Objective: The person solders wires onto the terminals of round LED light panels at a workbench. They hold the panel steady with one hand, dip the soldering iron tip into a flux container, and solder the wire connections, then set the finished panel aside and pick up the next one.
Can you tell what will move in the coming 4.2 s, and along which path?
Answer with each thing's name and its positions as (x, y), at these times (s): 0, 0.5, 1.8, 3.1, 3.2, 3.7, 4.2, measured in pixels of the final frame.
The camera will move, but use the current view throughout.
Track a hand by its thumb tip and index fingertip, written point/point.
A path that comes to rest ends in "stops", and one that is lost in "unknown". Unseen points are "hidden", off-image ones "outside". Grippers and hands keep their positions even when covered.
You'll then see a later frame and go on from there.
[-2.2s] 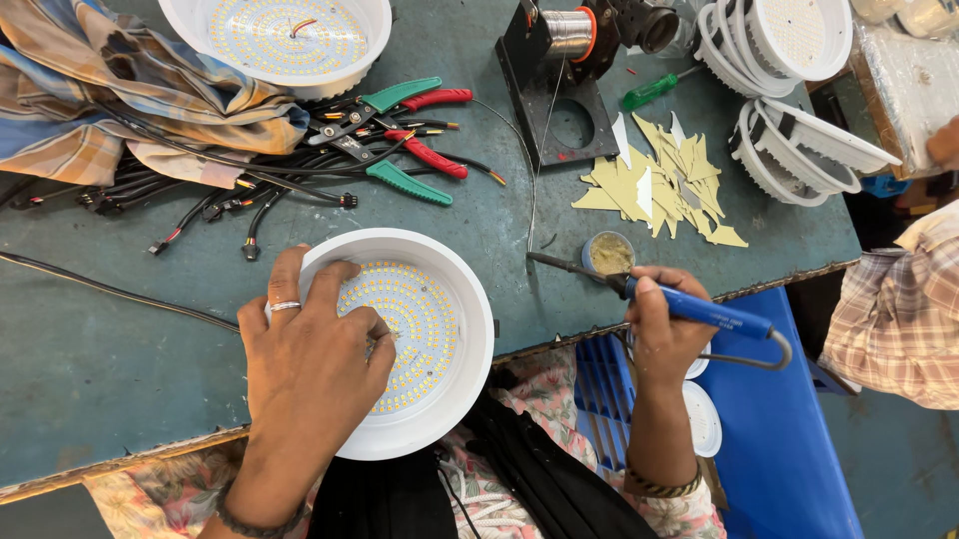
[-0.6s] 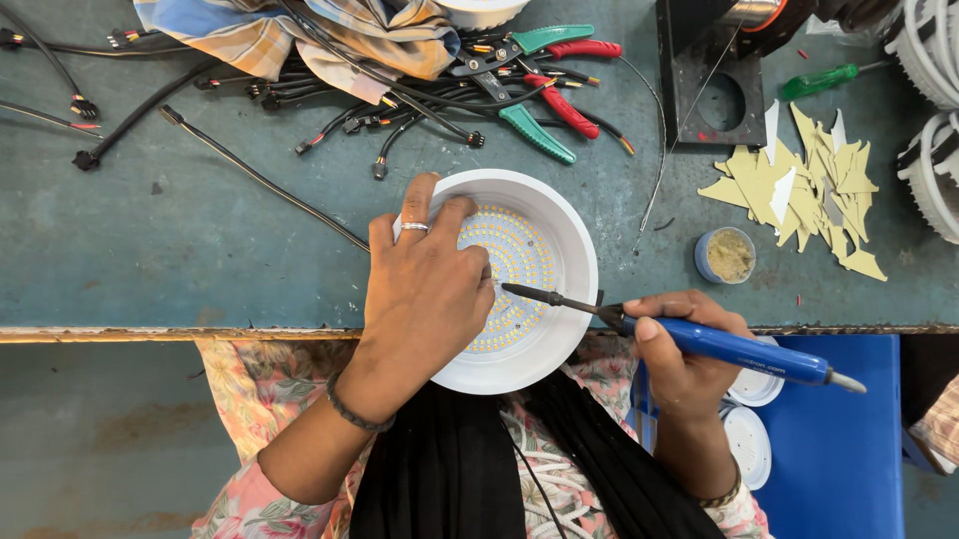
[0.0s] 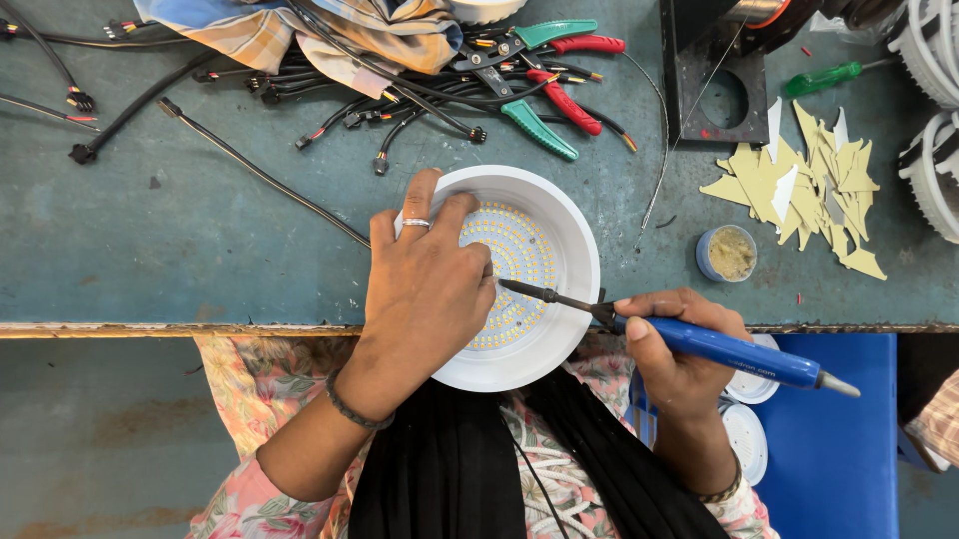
blue soldering iron: (667, 332) (673, 350) (687, 346) (612, 325) (611, 328) (619, 324) (612, 303)
round white LED panel: (493, 279) (492, 284) (486, 287) (500, 326) (499, 330) (509, 333) (499, 316)
left hand: (484, 281)/(475, 271) (481, 285)/(475, 275) (476, 289)/(470, 278) (468, 342)/(485, 336) (461, 343)/(491, 339) (491, 349)/(503, 344) (494, 333)/(495, 326)
right hand: (635, 319)/(640, 313) (630, 336)/(652, 330) (658, 331)/(692, 314) (583, 341)/(595, 320) (585, 346)/(597, 326) (592, 344)/(603, 316) (584, 322)/(595, 297)

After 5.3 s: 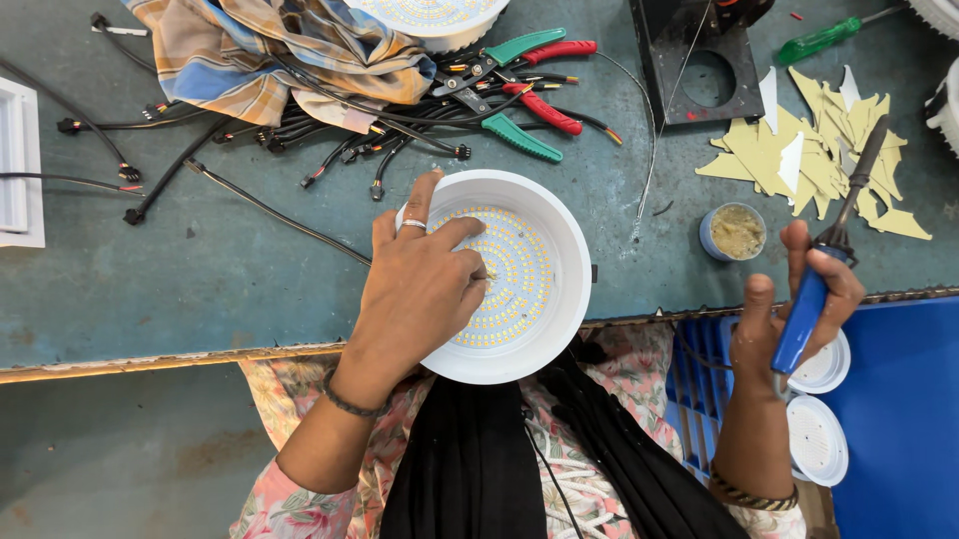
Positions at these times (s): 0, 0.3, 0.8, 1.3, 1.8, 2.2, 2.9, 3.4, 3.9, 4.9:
blue soldering iron: (827, 255) (823, 233) (808, 226) (612, 234) (558, 232) (556, 234) (555, 236) (545, 237) (543, 243) (553, 238)
round white LED panel: (487, 275) (491, 272) (484, 291) (483, 279) (466, 276) (465, 277) (464, 275) (463, 276) (466, 275) (472, 278)
small blue flux container: (733, 232) (733, 232) (701, 240) (575, 280) (545, 277) (543, 277) (537, 284) (528, 287) stops
left hand: (478, 281)/(473, 279) (484, 279)/(477, 274) (491, 291)/(483, 280) (471, 278)/(467, 272) (448, 278)/(451, 273) stops
right hand: (753, 277)/(810, 263) (691, 275)/(802, 238) (686, 255)/(795, 216) (547, 318)/(588, 255) (509, 317)/(533, 252) (506, 317)/(527, 257) (506, 325)/(528, 261) (502, 327)/(519, 260) (504, 332)/(519, 263) (510, 326)/(529, 257)

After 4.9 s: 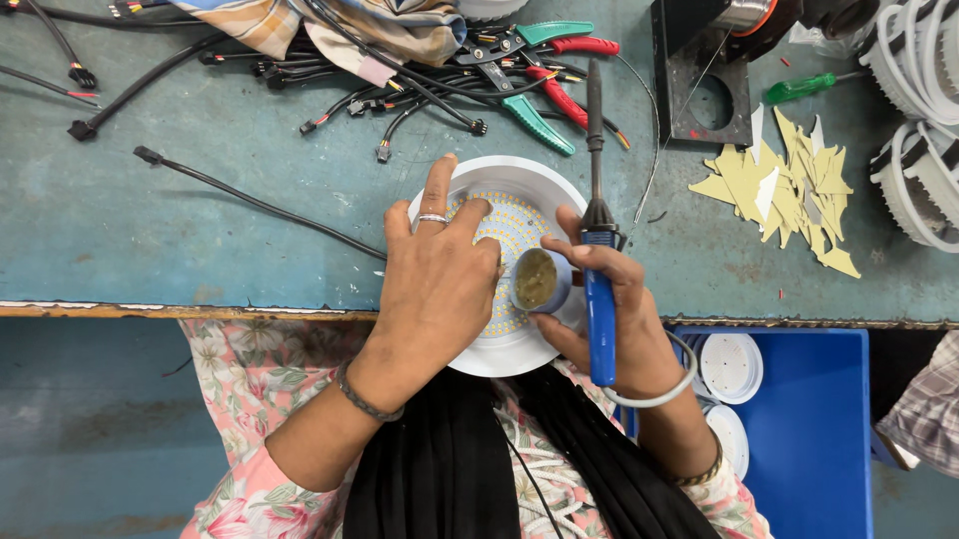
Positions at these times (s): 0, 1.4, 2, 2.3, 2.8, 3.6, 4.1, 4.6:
blue soldering iron: (598, 240) (843, 290) (846, 282) (838, 269) (825, 257) (590, 221) (540, 203) (527, 199)
round white LED panel: (502, 266) (524, 262) (540, 262) (532, 256) (526, 251) (501, 252) (489, 247) (489, 247)
small blue flux container: (541, 280) (715, 278) (710, 276) (707, 271) (704, 263) (693, 258) stops
left hand: (481, 262)/(481, 260) (507, 270)/(506, 270) (519, 264)/(523, 261) (511, 260)/(513, 256) (506, 255)/(508, 243) (486, 250)/(486, 242) (465, 239)/(465, 223) (467, 240)/(468, 220)
right hand: (532, 319)/(581, 255) (710, 305)/(829, 297) (720, 297)/(832, 290) (710, 291)/(819, 282) (700, 280)/(805, 268) (553, 284)/(575, 229) (525, 277)/(525, 201) (523, 270)/(536, 220)

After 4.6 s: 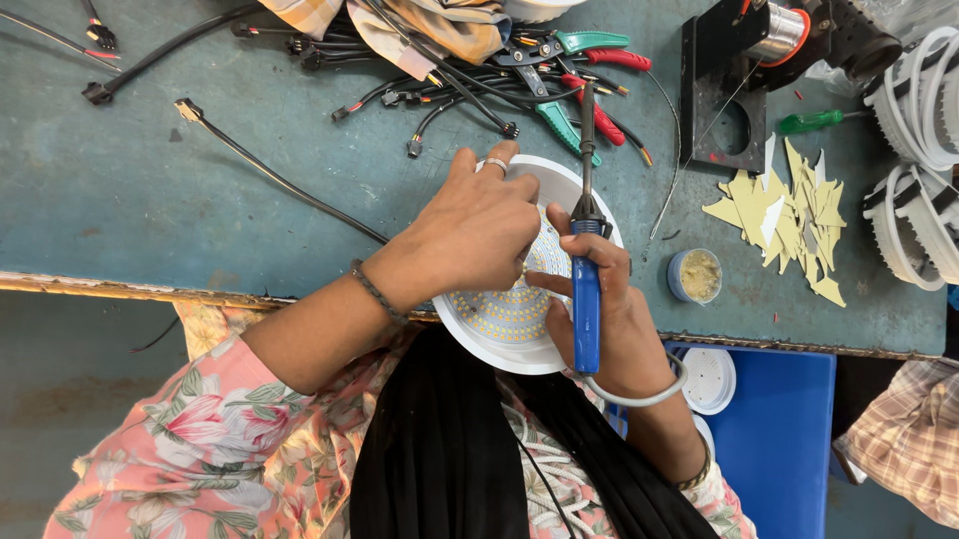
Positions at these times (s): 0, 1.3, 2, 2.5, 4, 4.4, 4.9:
blue soldering iron: (586, 232) (758, 276) (777, 286) (767, 326) (720, 348) (839, 352) (810, 360)
round white LED panel: (524, 265) (569, 277) (573, 279) (570, 280) (554, 284) (551, 284) (537, 284)
left hand: (503, 257)/(505, 237) (562, 275)/(550, 282) (564, 288)/(555, 283) (559, 287)/(551, 283) (540, 285)/(536, 278) stops
right hand: (563, 293)/(614, 264) (687, 303)/(752, 283) (703, 310)/(774, 291) (771, 362)/(785, 316) (669, 322)/(669, 313) (873, 346)/(870, 346) (800, 338)/(798, 335)

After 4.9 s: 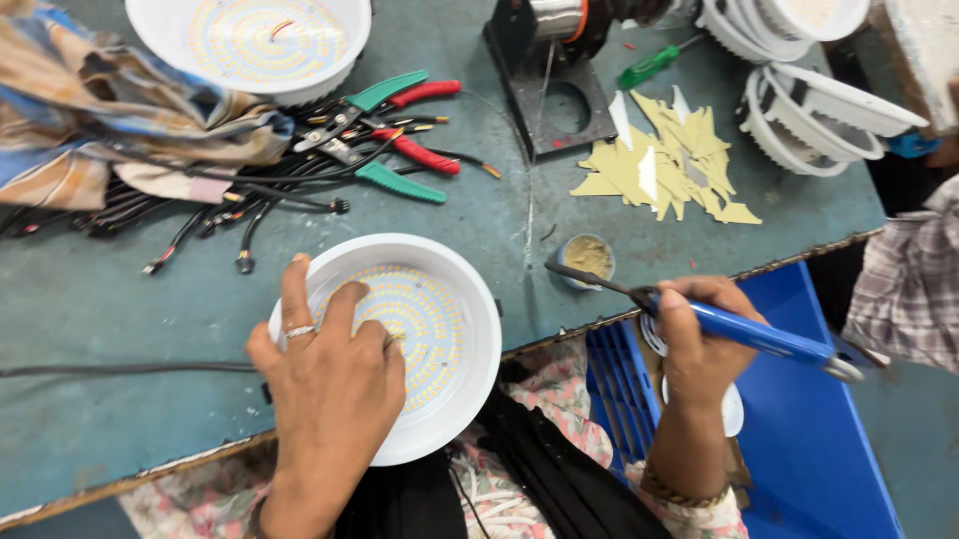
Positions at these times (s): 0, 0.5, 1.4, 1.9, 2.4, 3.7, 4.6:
blue soldering iron: (689, 311) (655, 270) (664, 250) (685, 288) (666, 371) (550, 372) (556, 367)
round white LED panel: (385, 347) (385, 348) (385, 350) (382, 353) (395, 374) (383, 354) (384, 351)
left hand: (390, 347)/(375, 344) (390, 348)/(375, 345) (386, 348)/(372, 347) (375, 359)/(365, 350) (382, 391)/(367, 370) (367, 353)/(362, 353) (368, 349)/(366, 345)
right hand: (672, 293)/(671, 289) (638, 250)/(638, 248) (660, 230)/(653, 235) (710, 267)/(687, 273) (700, 361)/(668, 359) (518, 368)/(522, 357) (522, 362)/(532, 344)

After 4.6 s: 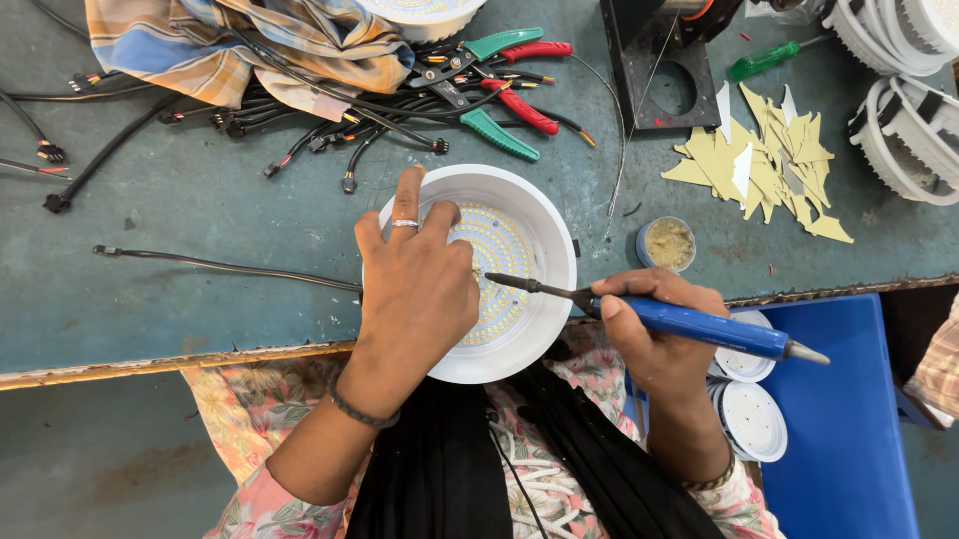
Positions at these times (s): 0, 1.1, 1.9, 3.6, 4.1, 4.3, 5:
blue soldering iron: (641, 310) (670, 294) (686, 299) (602, 278) (612, 265) (630, 268) (637, 294)
round white LED panel: (470, 274) (473, 267) (490, 257) outside outside outside outside
round white LED panel: (423, 12) (423, 12) (423, 12) (423, 12) outside (456, 30) (478, 300)
left hand: (458, 268)/(455, 265) (461, 263)/(455, 260) (483, 254)/(474, 246) outside outside unknown
right hand: (609, 299)/(619, 287) (644, 279)/(641, 272) (697, 304)/(691, 282) (582, 289)/(602, 270) (589, 280)/(613, 259) (605, 283)/(628, 261) (575, 347)/(625, 305)

